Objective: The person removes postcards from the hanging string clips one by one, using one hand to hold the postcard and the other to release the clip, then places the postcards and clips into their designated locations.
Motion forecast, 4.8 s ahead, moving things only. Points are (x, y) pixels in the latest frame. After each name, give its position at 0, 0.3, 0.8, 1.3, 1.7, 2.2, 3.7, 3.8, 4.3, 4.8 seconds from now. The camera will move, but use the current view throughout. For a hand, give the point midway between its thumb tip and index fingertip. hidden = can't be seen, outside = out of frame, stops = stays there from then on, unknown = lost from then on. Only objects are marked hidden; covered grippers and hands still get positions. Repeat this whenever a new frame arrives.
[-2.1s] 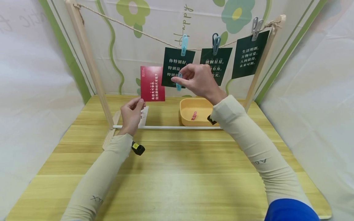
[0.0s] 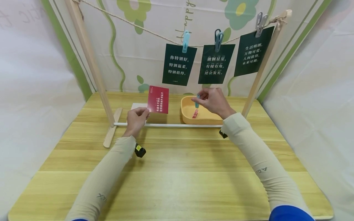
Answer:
red postcard: (158, 99) (160, 102) (161, 105) (160, 108) (160, 109) (162, 111) (161, 114) stops
light blue clothespin: (197, 101) (198, 103) (200, 105) (201, 107) (202, 109) (203, 110) (200, 116) stops
left hand: (148, 110) (150, 112) (151, 114) (151, 115) (152, 115) (152, 115) (149, 117) (150, 116) (153, 113) (156, 110)
right hand: (195, 99) (195, 100) (197, 102) (198, 105) (199, 106) (201, 107) (203, 107) (203, 107) (198, 105) (196, 103)

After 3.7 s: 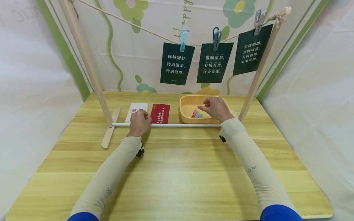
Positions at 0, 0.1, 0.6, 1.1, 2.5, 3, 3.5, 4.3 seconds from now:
left hand: (148, 117) (148, 116) (151, 113) (154, 110) (156, 95) (156, 88) (156, 83) (161, 81)
right hand: (202, 106) (202, 106) (197, 104) (195, 102) (194, 78) (193, 65) (190, 53) (186, 34)

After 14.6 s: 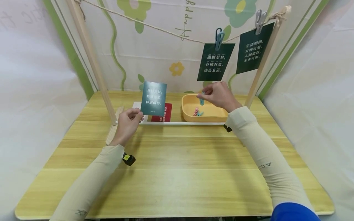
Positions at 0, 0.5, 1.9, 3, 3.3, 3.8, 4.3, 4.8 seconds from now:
dark green postcard: (154, 99) (150, 104) (142, 118) (138, 132) (136, 138) (133, 142) (129, 142) (127, 142)
light blue clothespin: (202, 99) (202, 102) (205, 106) (204, 108) (206, 108) (206, 110) stops
left hand: (141, 113) (138, 117) (128, 133) (122, 148) (120, 152) (117, 155) (113, 157) (111, 157)
right hand: (200, 95) (200, 98) (204, 104) (203, 107) (204, 107) (205, 108) stops

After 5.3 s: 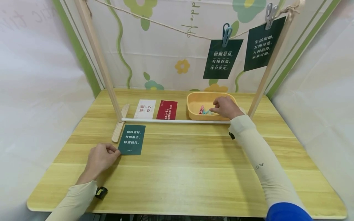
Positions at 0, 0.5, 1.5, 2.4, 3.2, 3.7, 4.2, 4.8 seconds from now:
left hand: (116, 155) (117, 150) (126, 140) (133, 131) (146, 120) (155, 113) (163, 107) (171, 103)
right hand: (213, 108) (213, 105) (216, 100) (222, 100) (224, 96) (228, 90) (229, 84) (231, 74)

